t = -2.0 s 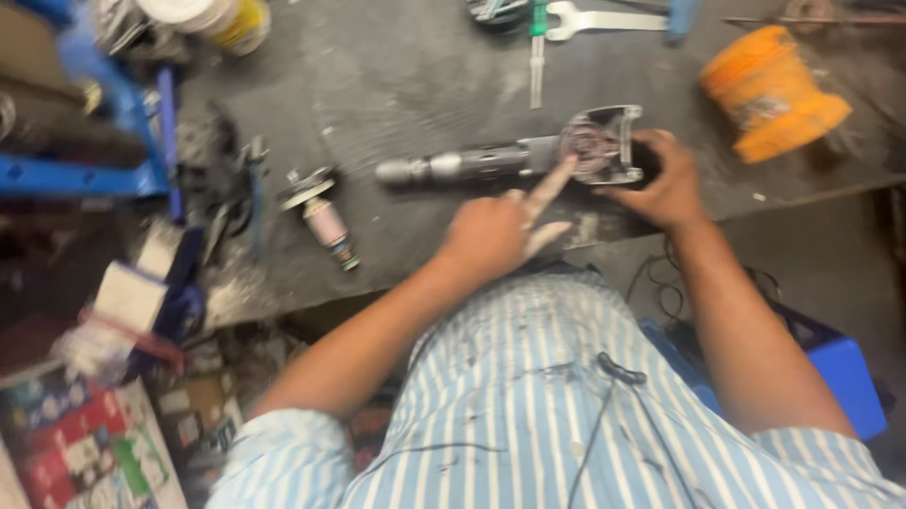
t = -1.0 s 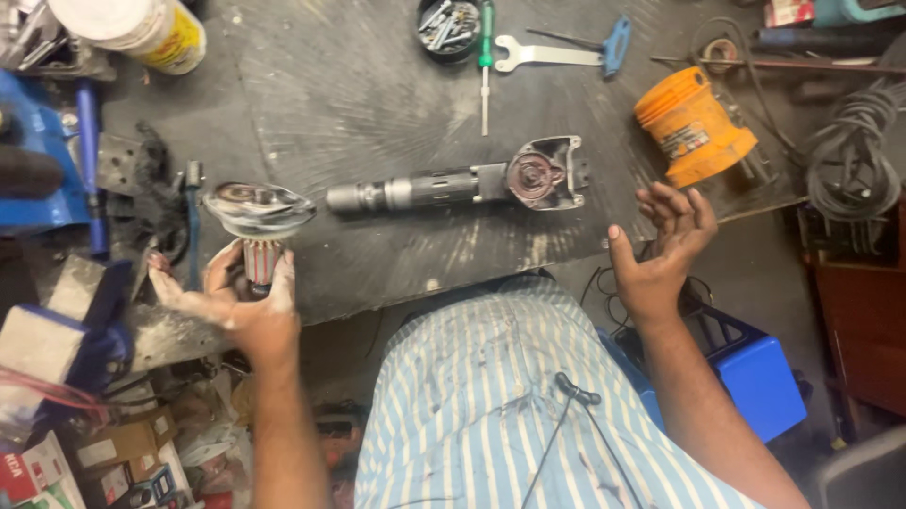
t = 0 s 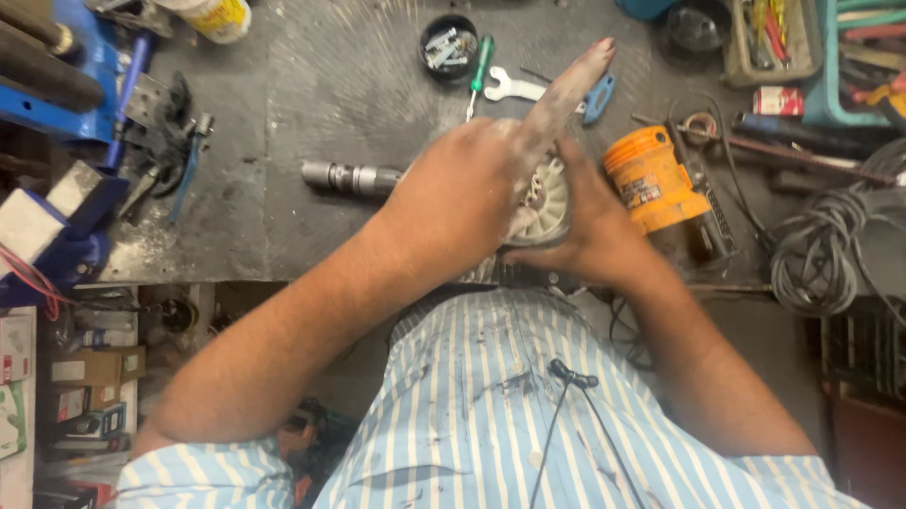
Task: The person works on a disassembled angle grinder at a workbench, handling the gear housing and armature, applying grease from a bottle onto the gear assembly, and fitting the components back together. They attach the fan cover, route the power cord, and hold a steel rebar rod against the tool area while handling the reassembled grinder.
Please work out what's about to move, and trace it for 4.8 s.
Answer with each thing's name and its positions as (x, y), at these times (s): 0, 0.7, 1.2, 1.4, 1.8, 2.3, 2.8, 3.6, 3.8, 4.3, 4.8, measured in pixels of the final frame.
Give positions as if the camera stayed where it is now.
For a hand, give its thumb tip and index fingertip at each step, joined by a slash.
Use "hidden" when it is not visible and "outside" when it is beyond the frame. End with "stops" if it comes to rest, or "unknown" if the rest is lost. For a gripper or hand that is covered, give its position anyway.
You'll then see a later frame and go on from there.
motor armature with fan and bearing plate: (535, 198) (521, 219) (523, 210) (521, 212) (528, 225) (535, 247) (514, 262) (402, 260) (405, 250) (422, 246) (413, 239)
black rag: (159, 146) (159, 146) (159, 146) (159, 146) (159, 146) (159, 146) (159, 146) (159, 146) (121, 146) (81, 139) (307, 322)
left hand: (509, 176)/(566, 61) (549, 251)/(495, 138) (544, 237)/(489, 132) (545, 236)/(487, 139) (545, 251)/(504, 152) (544, 276)/(522, 175) (518, 291)/(491, 191) (216, 144)/(135, 108) (191, 131)/(176, 129) (86, 84)/(122, 68) (341, 284)/(397, 294)
right hand: (512, 263)/(555, 131) (532, 289)/(560, 135) (605, 328)/(605, 200) (613, 305)/(616, 200) (545, 256)/(583, 176) (535, 266)/(588, 189) (526, 291)/(533, 216) (428, 271)/(436, 219) (425, 271)/(434, 218) (445, 271)/(456, 233) (365, 353)/(362, 313)

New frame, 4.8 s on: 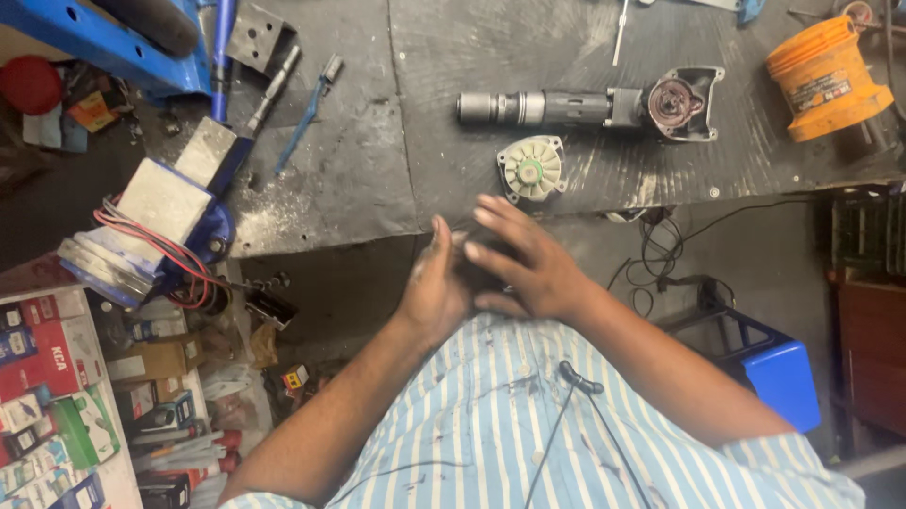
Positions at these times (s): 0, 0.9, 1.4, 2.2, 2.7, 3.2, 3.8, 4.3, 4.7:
motor armature with fan and bearing plate: (531, 170) (531, 170) (512, 176) (507, 180) (508, 177) (505, 176) (508, 176) (512, 178) (515, 177)
black rag: (474, 264) (466, 160) (472, 160) (377, 170) stops
blue toothbrush: (307, 117) (307, 117) (307, 117) (318, 96) (457, 184) (448, 165) (451, 188) (326, 147) (338, 187)
left hand: (430, 230)/(487, 235) (462, 192)/(442, 173) (480, 171)/(476, 147) (300, 139)/(278, 112) (437, 193)/(434, 183) (417, 179)/(412, 177) (422, 200)/(416, 196) (326, 161)/(320, 141) (348, 205)/(337, 189)
right hand: (482, 297)/(480, 255) (518, 208)/(548, 158) (504, 192)/(507, 162) (496, 205)/(498, 170) (499, 201)/(501, 170) (497, 199)/(497, 170) (500, 197)/(499, 167) (514, 193)/(514, 160) (524, 188)/(522, 155)

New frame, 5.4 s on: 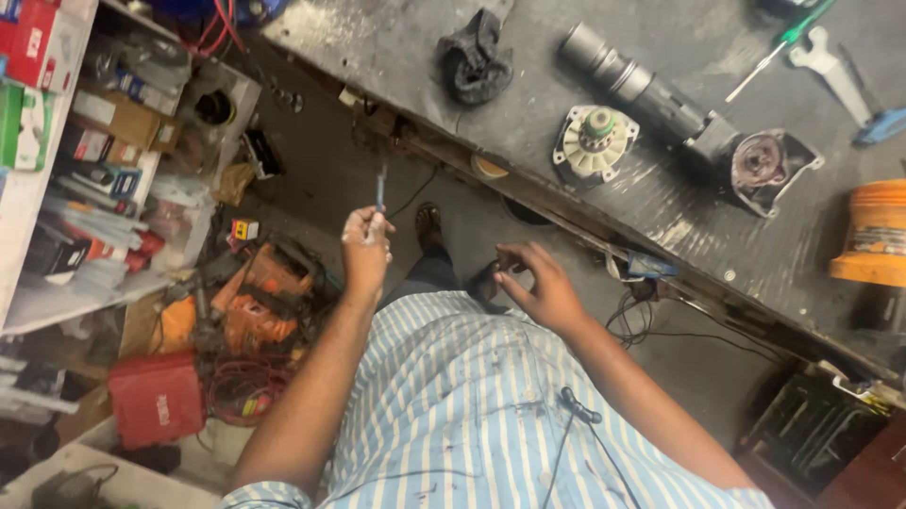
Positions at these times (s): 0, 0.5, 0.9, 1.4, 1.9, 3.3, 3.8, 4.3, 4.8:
blue toothbrush: (381, 191) (373, 221) (341, 201) (383, 216) (463, 174) (583, 131) (582, 135) stops
clear plastic oil bottle with green cap: hidden hidden hidden (438, 243) (550, 239) (691, 221) stops
left hand: (384, 198)/(387, 192) (375, 235)/(382, 227) (338, 229)/(342, 218) (349, 236)/(360, 219) (425, 205)/(442, 181) (537, 184)/(555, 157) (536, 185)/(553, 160) (540, 185)/(557, 164) (543, 187)/(561, 164)
right hand: (492, 276)/(496, 243) (407, 163)/(443, 144) (399, 130)/(436, 89) (413, 265)/(454, 212) (519, 260)/(577, 202) (633, 242)/(718, 158) (630, 243)/(715, 157) (632, 244)/(720, 157) (635, 243)/(723, 154)

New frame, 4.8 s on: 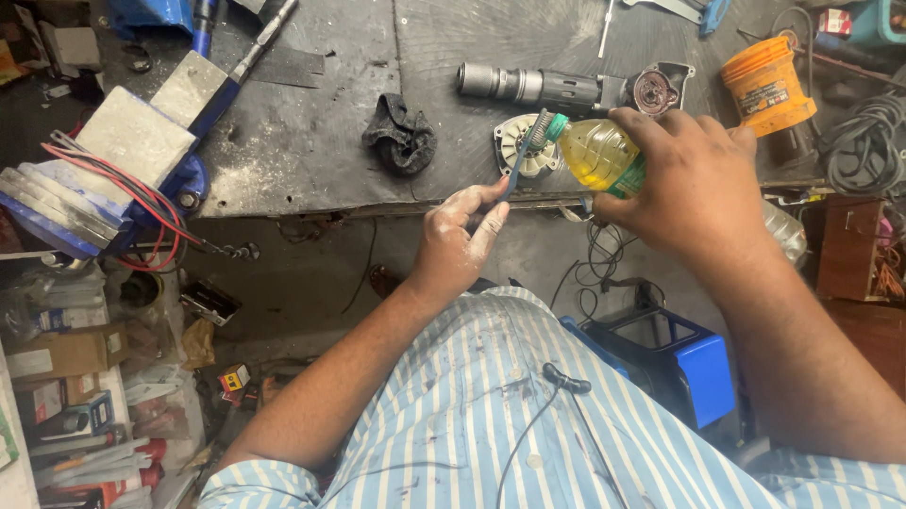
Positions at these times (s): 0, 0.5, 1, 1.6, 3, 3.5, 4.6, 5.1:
motor armature with fan and bearing plate: (525, 144) (525, 144) (525, 144) (525, 144) (525, 144) (525, 144) (525, 144) (496, 148)
blue toothbrush: (520, 158) (518, 162) (522, 163) (517, 157) (438, 146) (290, 314) (372, 193) (448, 127)
clear plastic oil bottle with green cap: (633, 170) (634, 170) (637, 172) (606, 187) (502, 259) (392, 242) hidden hidden
left hand: (505, 208)/(506, 182) (505, 210)/(507, 184) (509, 209)/(510, 183) (490, 203)/(497, 181) (418, 194)/(420, 171) (300, 347)/(299, 332) (347, 204)/(360, 180) (413, 174)/(418, 148)
right hand: (598, 209)/(621, 111) (600, 209)/(621, 110) (602, 211)/(627, 118) (578, 223)/(613, 144) (490, 281)/(498, 223) (370, 253)/(370, 208) (471, 227)/(479, 199) (485, 156)/(485, 116)

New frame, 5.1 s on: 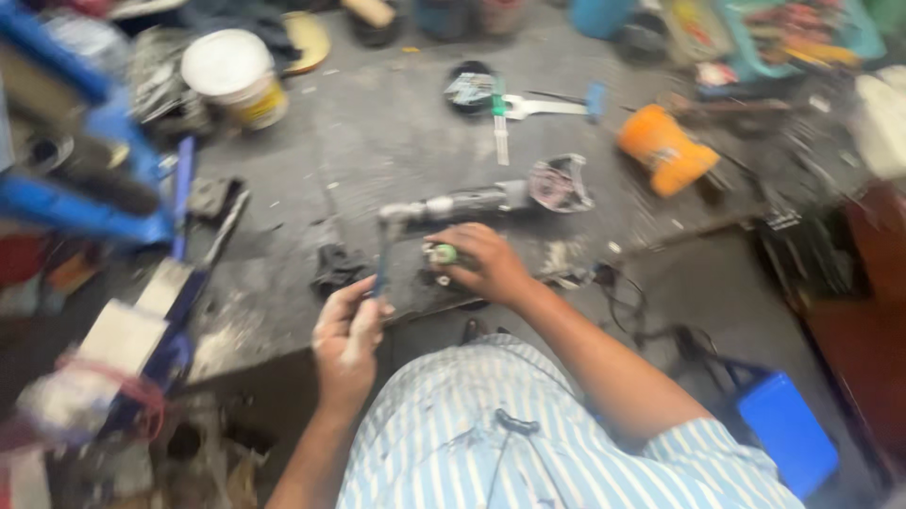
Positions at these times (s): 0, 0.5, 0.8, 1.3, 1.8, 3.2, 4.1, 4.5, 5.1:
motor armature with fan and bearing plate: (443, 260) (468, 268) (462, 276) (455, 281) (457, 275) (460, 284) (461, 286) (469, 291) (475, 295)
blue toothbrush: (382, 262) (450, 252) (453, 265) (443, 277) (291, 277) stops
left hand: (370, 302)/(373, 279) (424, 293)/(428, 268) (419, 307)/(427, 282) (394, 320)/(416, 291) (294, 304)/(277, 276) (458, 293)/(441, 266) (465, 292)/(455, 247) (461, 303)/(477, 261) (459, 300)/(464, 267)
right hand: (437, 268)/(427, 238) (462, 267)/(461, 246) (456, 283)/(452, 259) (446, 292)/(440, 262) (451, 293)/(439, 254) (458, 299)/(444, 266) (458, 300)/(445, 273) (456, 306)/(445, 283) (452, 312)/(444, 288)

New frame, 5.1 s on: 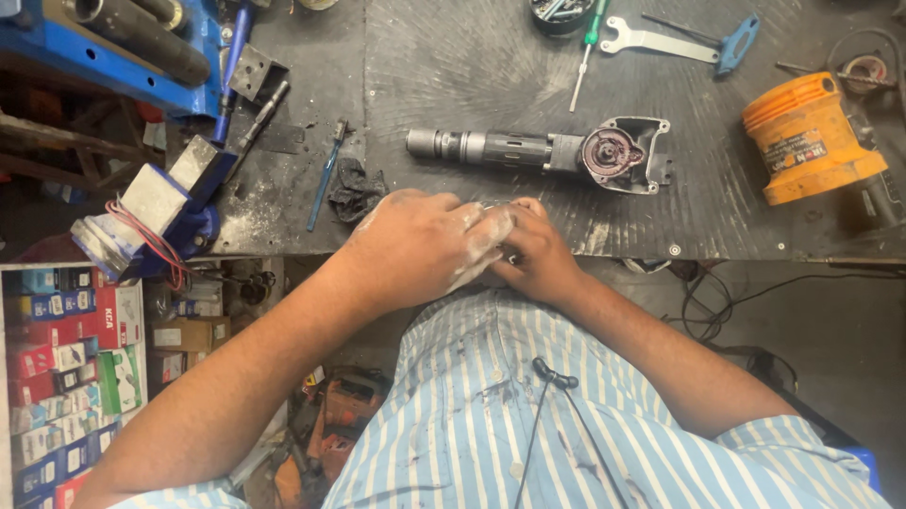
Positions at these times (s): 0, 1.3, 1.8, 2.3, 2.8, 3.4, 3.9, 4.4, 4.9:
motor armature with fan and bearing plate: (507, 254) (501, 231) (492, 236) (494, 232) (494, 232) (494, 231) (494, 235) (500, 234) (516, 227)
left hand: (479, 259)/(497, 223) (439, 269)/(447, 231) (423, 262)/(433, 228) (412, 257)/(427, 232) (439, 266)/(450, 215) (414, 266)/(428, 233) (394, 263)/(418, 243) (412, 272)/(424, 266) (514, 290)/(478, 191)
right hand: (482, 262)/(480, 235) (493, 248)/(491, 206) (490, 257)/(479, 217) (489, 253)/(482, 212) (492, 252)/(482, 210) (489, 252)/(483, 211) (489, 258)/(480, 220) (495, 253)/(491, 219) (508, 233)/(512, 198)

